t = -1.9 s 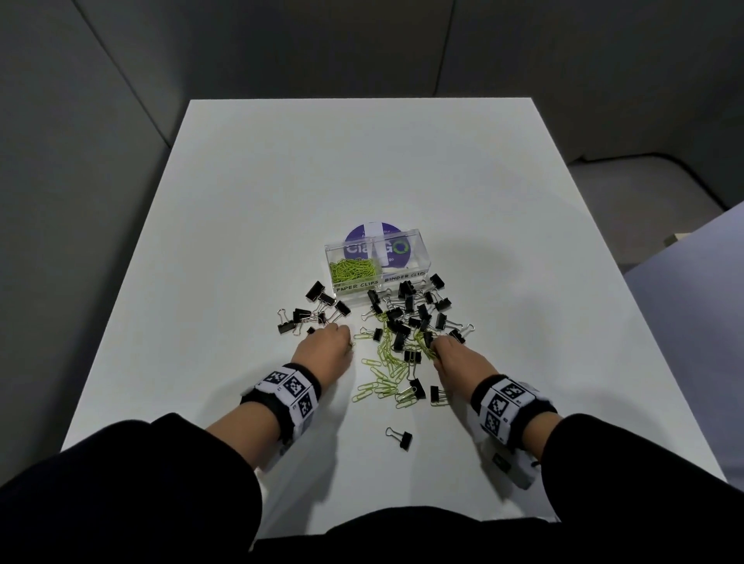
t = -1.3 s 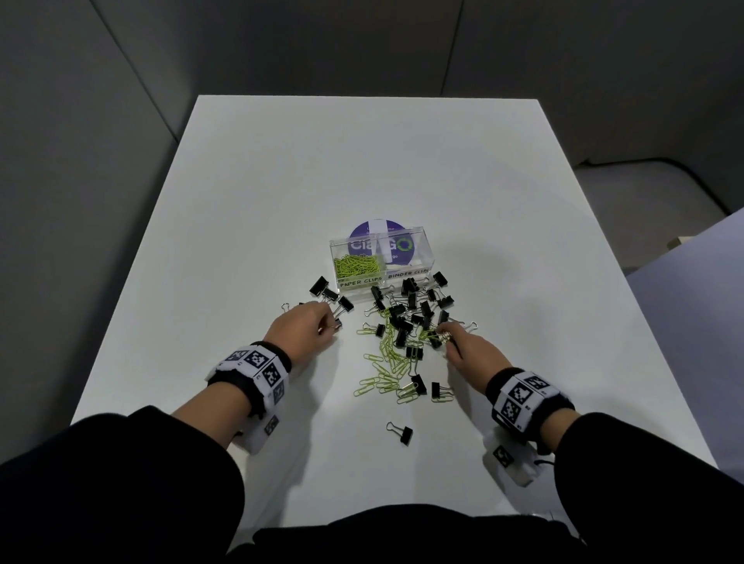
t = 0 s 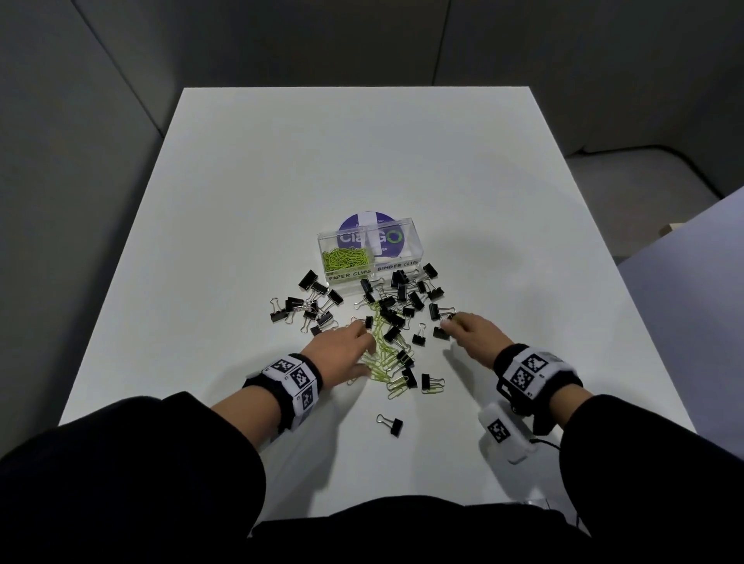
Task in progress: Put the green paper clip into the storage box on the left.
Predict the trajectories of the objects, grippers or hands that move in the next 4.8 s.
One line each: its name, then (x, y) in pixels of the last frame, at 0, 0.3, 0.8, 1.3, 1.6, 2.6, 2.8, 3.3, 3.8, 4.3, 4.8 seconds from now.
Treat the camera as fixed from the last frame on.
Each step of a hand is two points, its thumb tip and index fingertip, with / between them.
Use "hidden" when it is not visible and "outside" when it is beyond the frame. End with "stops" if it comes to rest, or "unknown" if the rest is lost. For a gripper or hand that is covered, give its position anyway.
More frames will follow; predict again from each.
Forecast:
bunch of green paper clips: hidden hidden (434, 331) (401, 334) (381, 363) (387, 293) (360, 250) (323, 214) hidden hidden hidden
bunch of green paper clips: (372, 365) (371, 365) (349, 364) (349, 364) (347, 359) (346, 328) (331, 298) (310, 277) (345, 237) hidden hidden
left hand: (374, 368)/(373, 345) (375, 370)/(379, 347) (367, 347)/(362, 342) (361, 316)/(357, 319) (353, 374)/(350, 336) (347, 326)/(346, 321) (328, 296)/(327, 298) (312, 273)/(310, 280) (347, 241)/(346, 246) (373, 274)/(380, 272) (351, 308)/(366, 300)
right hand: (442, 318)/(453, 337) (415, 341)/(424, 339) (417, 333)/(428, 340) (388, 337)/(397, 335) (371, 382)/(387, 344) (383, 294)/(392, 301) (357, 246)/(370, 257) (318, 215)/(329, 226) (363, 225)/(356, 225) (411, 303)/(398, 287) (409, 320)/(395, 299)

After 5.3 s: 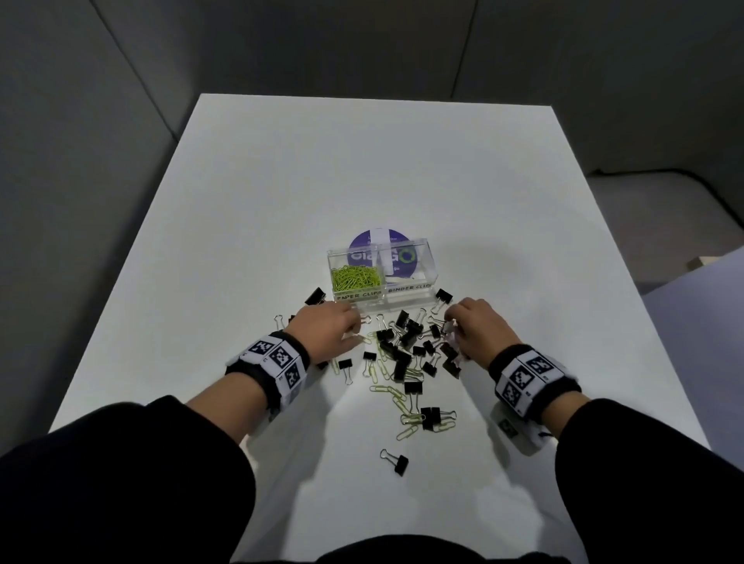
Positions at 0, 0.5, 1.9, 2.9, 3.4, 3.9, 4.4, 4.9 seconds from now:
small black binder clip: (370, 357) (370, 357) (370, 357) (370, 357) (370, 357) (369, 373) hidden hidden
black binder clip: (413, 388) (413, 388) (413, 388) (413, 388) (413, 388) (413, 388) (413, 388) (405, 402)
left hand: (362, 333)/(355, 326) (335, 358)/(339, 349) (379, 328)/(374, 323) (359, 355)/(366, 337) (339, 375)/(346, 357) (372, 369)/(376, 356) (344, 370)/(357, 355) (396, 397)/(406, 384)
right hand: (455, 323)/(447, 317) (420, 342)/(408, 322) (413, 325)/(411, 307) (405, 366)/(404, 349) (405, 370)/(401, 354) (419, 377)/(413, 361) (453, 361)/(452, 341) (431, 404)/(424, 381)

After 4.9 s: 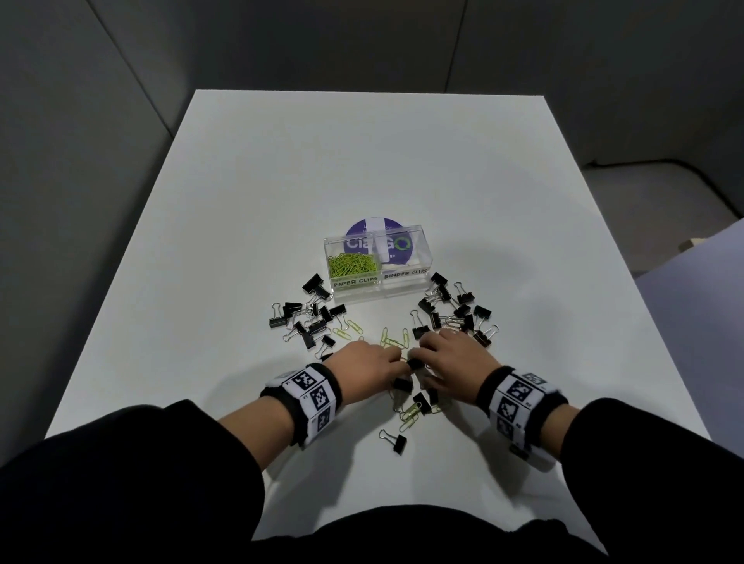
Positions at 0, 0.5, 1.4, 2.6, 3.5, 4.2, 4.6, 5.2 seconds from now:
black binder clip: (415, 364) (428, 359) (446, 367) hidden hidden hidden hidden hidden
black binder clips: (425, 401) (425, 401) (425, 401) (413, 398) (430, 370) hidden hidden hidden
left hand: (393, 379)/(403, 366) (401, 387)/(417, 366) (365, 384)/(365, 358) (354, 370)/(358, 369) (377, 363)/(361, 369) (376, 381)/(368, 376) (369, 366)/(379, 362) (398, 396)/(396, 382)
right hand: (427, 386)/(420, 364) (434, 372)/(432, 362) (454, 380)/(454, 377) (409, 382)/(400, 370) (424, 373)/(421, 348) (407, 375)/(407, 371) (419, 363)/(419, 367) (405, 423)/(404, 408)

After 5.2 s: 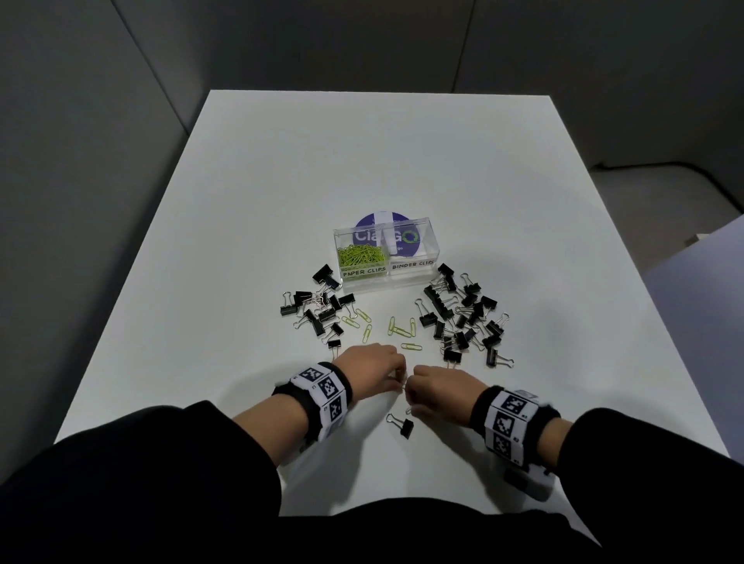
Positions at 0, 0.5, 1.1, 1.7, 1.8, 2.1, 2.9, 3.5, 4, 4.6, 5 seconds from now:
few green paper clips: (403, 333) (403, 333) (400, 325) (402, 322) (410, 332) (414, 335) (412, 334) (405, 336) (420, 315) hidden hidden
left hand: (405, 381)/(403, 368) (348, 312)/(360, 319) (356, 320)/(364, 305) (364, 310)/(359, 312) (356, 305)/(350, 312) (346, 307)/(326, 324) (325, 319)/(315, 327) (362, 306)/(357, 312) (366, 325)/(361, 325) (376, 315)/(376, 321) (376, 306)/(381, 308)
right hand: (412, 407)/(410, 393) (431, 333)/(429, 340) (399, 329)/(408, 316) (409, 320)/(410, 317) (412, 316)/(413, 314) (425, 316)/(428, 319) (410, 349)/(411, 327) (408, 329)/(408, 326) (423, 312)/(418, 304) (419, 322)/(445, 326) (421, 325)/(433, 320)

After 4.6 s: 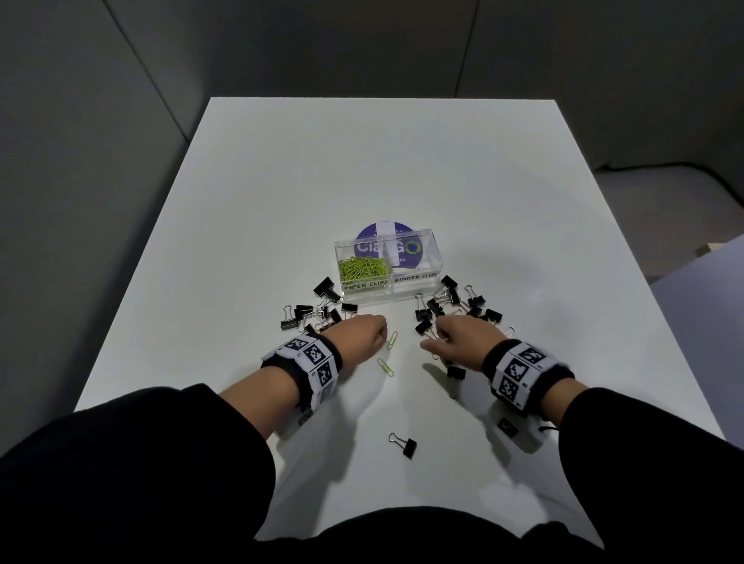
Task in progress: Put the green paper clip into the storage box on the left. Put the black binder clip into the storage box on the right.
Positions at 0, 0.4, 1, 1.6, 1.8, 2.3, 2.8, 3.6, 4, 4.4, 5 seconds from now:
handful of black binder clips: (459, 305) (459, 305) (459, 305) (459, 305) (459, 305) (459, 305) (459, 305) (459, 305) (459, 305) (459, 305) (423, 327)
handful of black binder clips: (319, 312) (319, 312) (319, 312) (319, 312) (319, 312) (319, 312) (319, 312) (319, 312) (319, 312) (319, 312) (330, 323)
left hand: (379, 331)/(378, 337) (379, 321)/(384, 322) (393, 337)/(383, 338) (361, 334)/(343, 350) (345, 297)/(329, 320) (345, 266)/(328, 280) (301, 285)/(300, 281) (345, 261)/(343, 277) (333, 232)/(332, 243) (368, 256)/(384, 252) (335, 323)/(336, 295)
right hand: (423, 338)/(450, 343) (425, 341)/(437, 335) (435, 343)/(441, 344) (403, 357)/(401, 356) (390, 356)/(392, 360) (385, 361)/(385, 352) (398, 345)/(400, 347) (379, 338)/(386, 341) (360, 251)/(356, 253) (457, 256)/(452, 246) (427, 334)/(441, 305)

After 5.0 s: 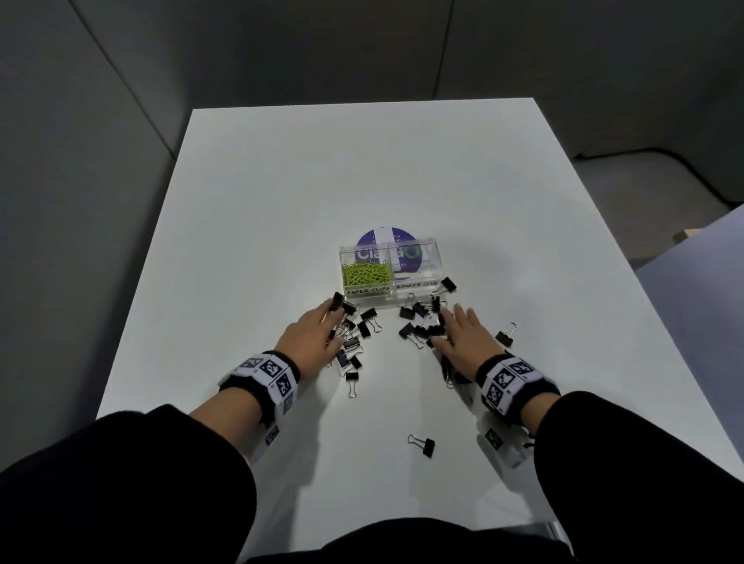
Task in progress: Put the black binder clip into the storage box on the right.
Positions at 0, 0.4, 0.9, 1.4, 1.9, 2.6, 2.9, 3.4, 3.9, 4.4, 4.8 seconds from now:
black binder clip: (425, 447) (425, 447) (425, 447) (425, 447) (436, 404) hidden hidden hidden hidden hidden hidden
handful of black binder clips: (432, 330) (429, 351) (429, 351) (427, 359) (411, 348) (430, 339) (430, 342) (419, 338) (417, 333) (441, 290) (414, 267)
handful of black binder clips: (350, 337) (361, 354) (361, 354) (374, 362) (382, 357) (388, 352) (389, 354) (391, 351) (387, 339) (387, 311) (411, 252)
left hand: (345, 332)/(342, 304) (331, 360)/(322, 324) (353, 391)/(350, 340) (364, 385)/(361, 341) (385, 395)/(376, 334) (377, 360)/(362, 317) (379, 370)/(365, 304) (381, 363)/(371, 331) (380, 350)/(374, 330) (380, 318)/(385, 308) (394, 265)/(401, 254)
right hand: (435, 336)/(444, 306) (479, 352)/(490, 329) (454, 393)/(470, 336) (436, 382)/(448, 334) (403, 389)/(410, 320) (443, 325)/(443, 293) (435, 364)/(439, 300) (425, 359)/(419, 313) (417, 344)/(414, 328) (429, 299)/(423, 293) (412, 259)/(406, 245)

